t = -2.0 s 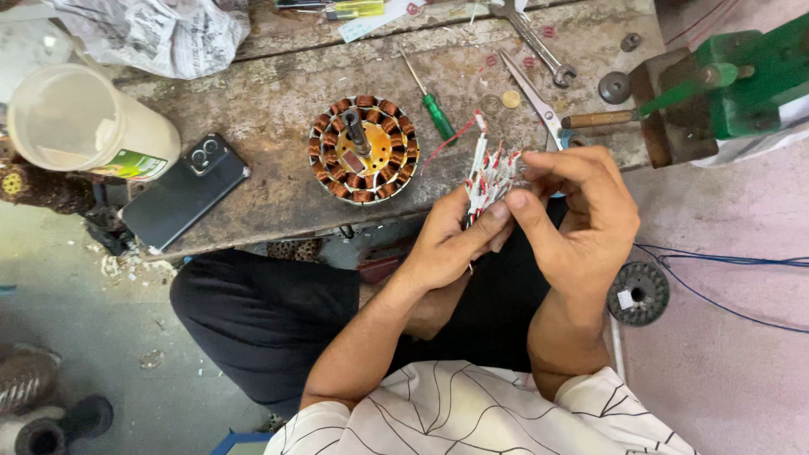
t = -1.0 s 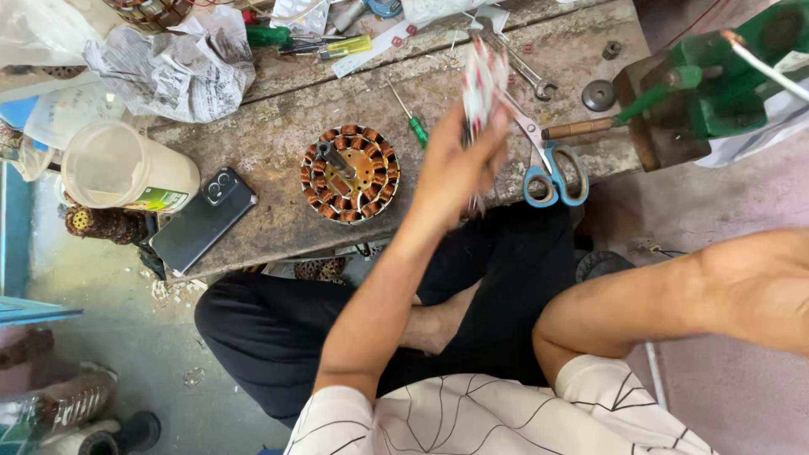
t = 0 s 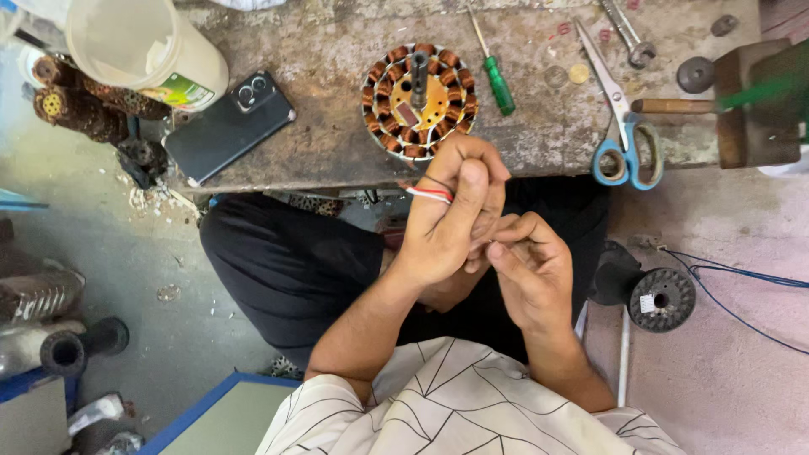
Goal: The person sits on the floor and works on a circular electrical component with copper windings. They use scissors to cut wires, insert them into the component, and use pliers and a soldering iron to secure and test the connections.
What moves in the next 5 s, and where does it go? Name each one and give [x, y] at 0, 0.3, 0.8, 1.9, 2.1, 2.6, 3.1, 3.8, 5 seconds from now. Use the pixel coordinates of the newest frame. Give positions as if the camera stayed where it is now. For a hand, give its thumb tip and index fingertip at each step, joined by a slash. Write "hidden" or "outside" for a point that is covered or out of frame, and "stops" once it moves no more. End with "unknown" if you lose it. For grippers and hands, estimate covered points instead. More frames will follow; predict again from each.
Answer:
red, white and black wire lead: [431, 192] [457, 206] [458, 202] [440, 202] [435, 222] [441, 253] [426, 241] [424, 213] [422, 114]
left hand: [477, 170]/[496, 184] [479, 184]/[479, 190] [475, 210]/[466, 194] [465, 220]/[468, 205] [466, 219]/[472, 217] [456, 220]/[451, 212] [448, 220]/[443, 211] [436, 212]/[435, 204] [423, 119]/[422, 107]
right hand: [495, 246]/[497, 238] [517, 245]/[544, 224] [479, 200]/[510, 178] [467, 219]/[479, 208] [466, 221]/[481, 208] [494, 208]/[491, 218] [460, 214]/[475, 209] [444, 201]/[448, 200] [453, 105]/[451, 102]

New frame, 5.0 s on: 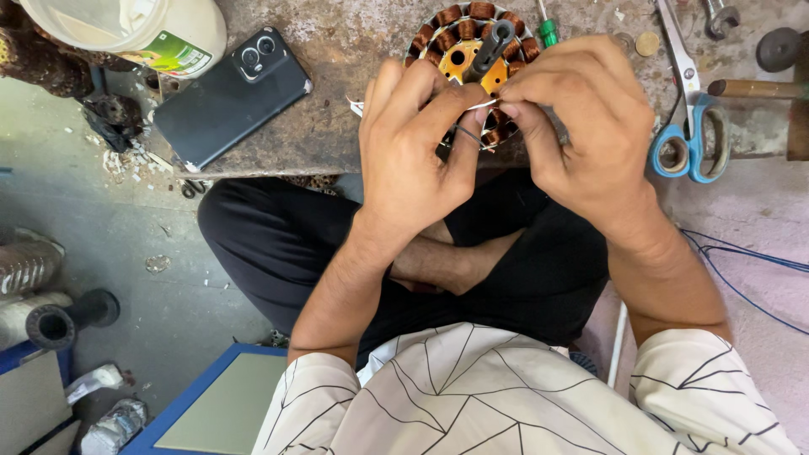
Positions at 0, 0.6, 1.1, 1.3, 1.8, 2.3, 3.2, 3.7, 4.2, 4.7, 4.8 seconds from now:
red, white and black wire lead: [478, 107] [474, 124] [463, 127] [461, 128] [454, 132] [452, 133] [449, 135] [447, 128] [446, 138] [445, 145] [443, 144]
left hand: [477, 113]/[481, 99] [476, 133]/[478, 112] [473, 134]/[474, 116] [473, 134]/[471, 116] [469, 135]/[460, 113] [466, 139]/[459, 113] [459, 135]/[455, 117] [458, 140]/[451, 115] [466, 136]/[456, 120] stops
right hand: [515, 98]/[518, 96] [505, 95]/[505, 88] [498, 95]/[496, 82] [502, 96]/[495, 80] [511, 133]/[498, 124] [507, 142]/[491, 122] [491, 96]/[493, 90] [484, 123]/[490, 116] [497, 144]/[494, 129] [487, 110]/[494, 101] [496, 133]/[496, 121]

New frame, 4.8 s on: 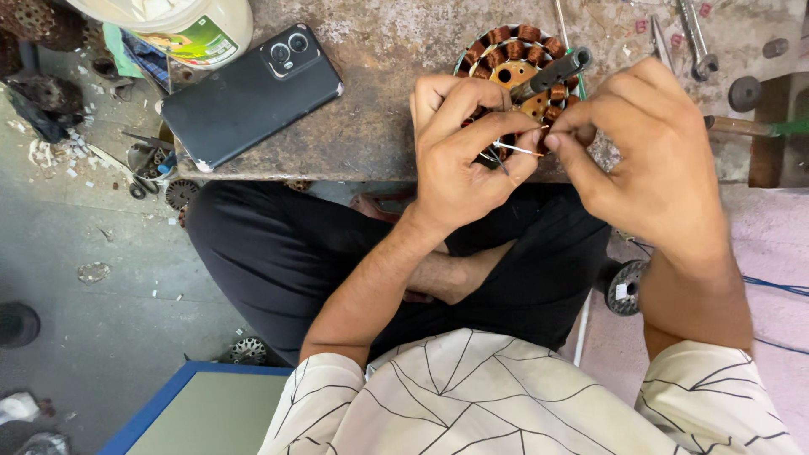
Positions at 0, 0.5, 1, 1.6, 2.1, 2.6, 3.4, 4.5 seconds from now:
right hand: [558, 140]/[567, 128] [553, 115]/[562, 110] [553, 106]/[564, 98] [558, 111]/[574, 100] [560, 137]/[567, 126] [555, 111]/[570, 106] [559, 127]/[569, 119] [553, 115]/[581, 100]

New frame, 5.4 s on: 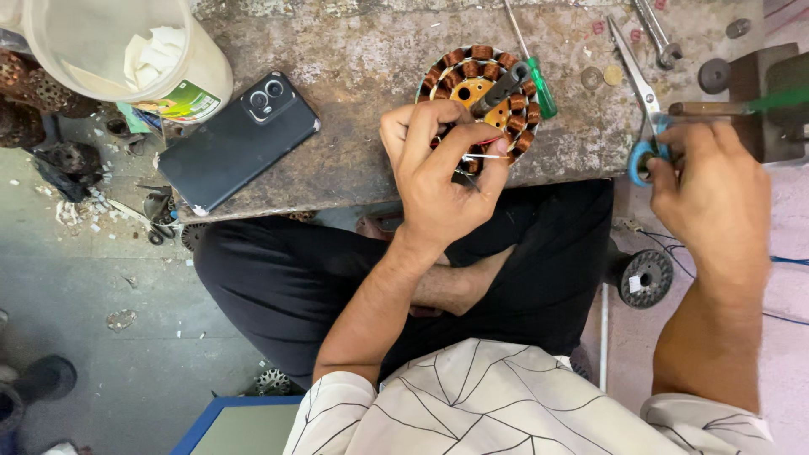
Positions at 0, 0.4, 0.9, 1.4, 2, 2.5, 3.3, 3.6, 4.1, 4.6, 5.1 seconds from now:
blue-handled scissors: [650, 105] [653, 121] [591, 246] [540, 254] [542, 244] [558, 248] [679, 126] stops
left hand: [504, 143]/[495, 134] [500, 144]/[499, 135] [500, 144]/[498, 136] [498, 148]/[498, 137] [497, 153]/[498, 138] [500, 150]/[501, 136] [494, 147]/[491, 131] [490, 151]/[486, 131] stops
right hand: [649, 164]/[670, 145] [651, 176]/[679, 159] [621, 311]/[572, 288] [601, 306]/[542, 309] [615, 285]/[553, 300] [647, 283]/[574, 303] [542, 148]/[522, 126] [528, 137]/[499, 121] [515, 144]/[522, 118] [513, 132]/[515, 123] [527, 142]/[524, 118]

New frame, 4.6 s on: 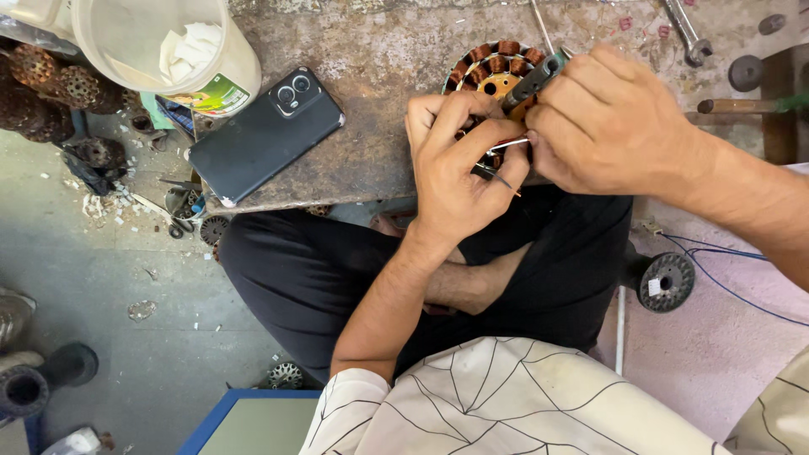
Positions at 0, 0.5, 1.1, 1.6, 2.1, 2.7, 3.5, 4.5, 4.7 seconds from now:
copper-wound circular stator: [503, 99] [503, 99] [503, 99] [538, 100] [522, 105] [530, 104] stops
red, white and black wire lead: [501, 145] [497, 149] [498, 154] [512, 147] [568, 120] [532, 32] [543, 65] [498, 101] [486, 97]
left hand: [520, 150]/[518, 130] [519, 146]/[513, 130] [522, 146]/[517, 130] [504, 169]/[475, 93] [543, 147]/[559, 116] [509, 31]/[514, 20] [545, 75]/[559, 35] [497, 116]/[496, 110] [482, 115]/[482, 111]
right hand: [542, 126]/[545, 116] [556, 136]/[555, 112] [537, 132]/[540, 122] [517, 186]/[613, 45] [505, 174]/[572, 59] [587, 67]/[588, 46] [564, 65]/[590, 52] [530, 146]/[549, 142] [527, 213]/[539, 210]

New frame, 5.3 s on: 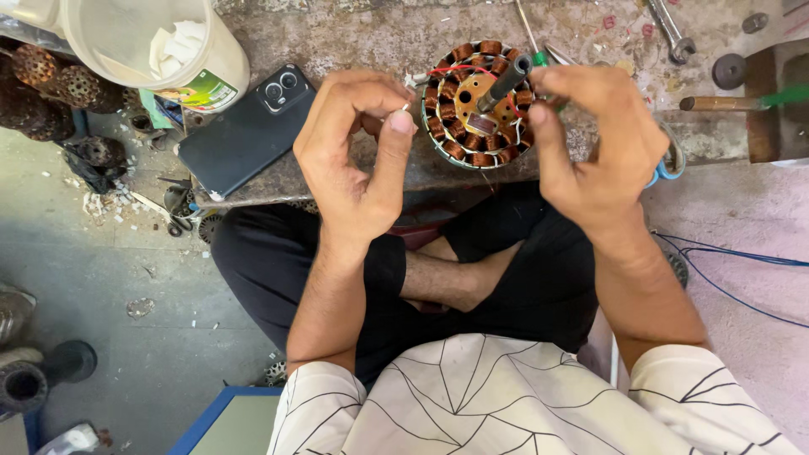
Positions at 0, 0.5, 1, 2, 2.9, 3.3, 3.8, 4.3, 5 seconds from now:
red, white and black wire lead: [420, 91] [417, 88] [428, 77] [438, 71] [486, 134] [474, 139] [477, 139] [478, 139] [468, 85]
left hand: [406, 107]/[402, 114] [402, 103]/[398, 107] [483, 128]/[487, 114] [489, 143]/[494, 126] [494, 147]/[497, 135] [494, 147]/[492, 136] stops
right hand: [544, 102]/[555, 81] [525, 124]/[518, 126] [548, 134]/[536, 117] [527, 199]/[502, 179] [514, 126]/[518, 119] [520, 111]/[524, 107] [537, 166]/[506, 143] [547, 165]/[506, 143] [524, 167]/[521, 147]

